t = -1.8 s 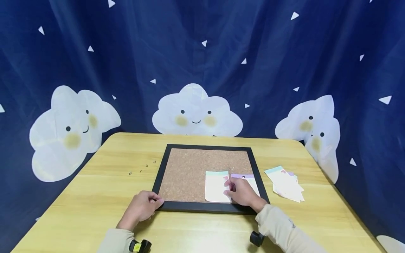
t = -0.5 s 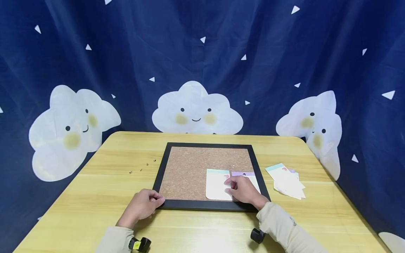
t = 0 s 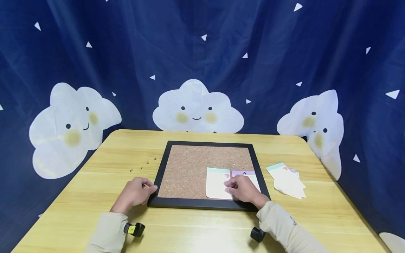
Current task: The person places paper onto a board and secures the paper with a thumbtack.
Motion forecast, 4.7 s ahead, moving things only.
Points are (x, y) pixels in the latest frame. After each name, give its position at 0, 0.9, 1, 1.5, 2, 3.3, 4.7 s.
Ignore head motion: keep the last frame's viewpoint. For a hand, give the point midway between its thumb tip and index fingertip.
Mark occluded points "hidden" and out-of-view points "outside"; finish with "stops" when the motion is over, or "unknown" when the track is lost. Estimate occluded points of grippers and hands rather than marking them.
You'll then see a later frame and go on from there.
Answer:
small metal thumbtack: (131, 170) hidden hidden hidden hidden hidden (189, 162)
left hand: (153, 190) (130, 174) (129, 173) (128, 171) (128, 173) (164, 159) (188, 164)

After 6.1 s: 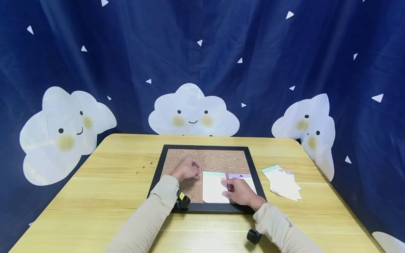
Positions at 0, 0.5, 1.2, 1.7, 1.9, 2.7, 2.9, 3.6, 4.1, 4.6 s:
small metal thumbtack: (200, 169) (206, 171) (214, 172) hidden hidden hidden hidden hidden hidden hidden
left hand: (199, 171) (204, 173) (213, 174) (215, 175) (214, 176) (212, 178) stops

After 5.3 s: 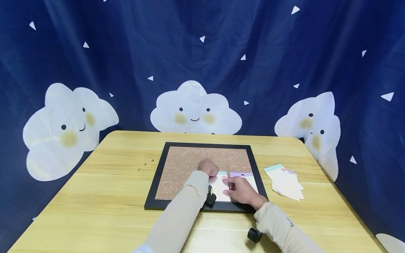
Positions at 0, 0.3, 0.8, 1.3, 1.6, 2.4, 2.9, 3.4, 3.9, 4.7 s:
left hand: (213, 175) (213, 175) (212, 173) (205, 174) (198, 176) (169, 185) (162, 191) (160, 198) stops
right hand: (221, 188) (222, 188) (223, 191) (226, 189) (233, 184) (270, 171) (280, 173) (289, 178) stops

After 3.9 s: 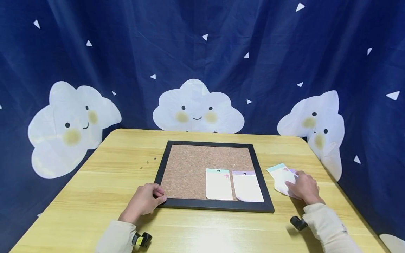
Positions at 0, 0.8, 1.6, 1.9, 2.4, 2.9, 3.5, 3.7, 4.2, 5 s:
white note paper with green top strip: (283, 176) (282, 177) (284, 177) (285, 178) (287, 179) (287, 173) (283, 171) (277, 170) (266, 168) (254, 171)
right hand: (292, 179) (292, 179) (293, 178) (296, 177) (297, 177) (294, 173) (291, 172) (285, 170) (275, 167) (263, 168)

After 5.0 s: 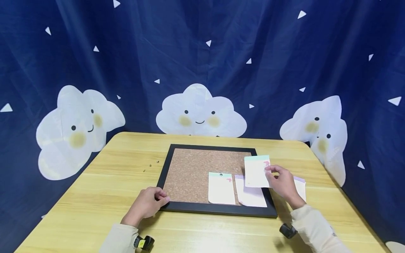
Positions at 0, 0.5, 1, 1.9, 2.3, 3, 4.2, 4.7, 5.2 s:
white note paper with green top strip: (258, 171) (250, 173) (243, 175) (231, 175) (226, 175) (219, 175) (206, 181) (201, 181) (197, 183)
right hand: (266, 171) (258, 173) (251, 174) (240, 175) (235, 176) (228, 176) (214, 180) (209, 181) (205, 183)

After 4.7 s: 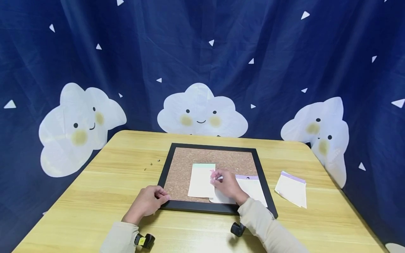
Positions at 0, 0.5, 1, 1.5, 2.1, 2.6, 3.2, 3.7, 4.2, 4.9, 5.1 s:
white note paper with green top strip: (202, 181) (198, 182) (195, 184) stops
left hand: (166, 198) (166, 199) (166, 198) (166, 198) (163, 195) (148, 179) (142, 172) (144, 169) (142, 171) (143, 166) (145, 167)
right hand: (210, 181) (206, 182) (203, 184) (199, 187) stops

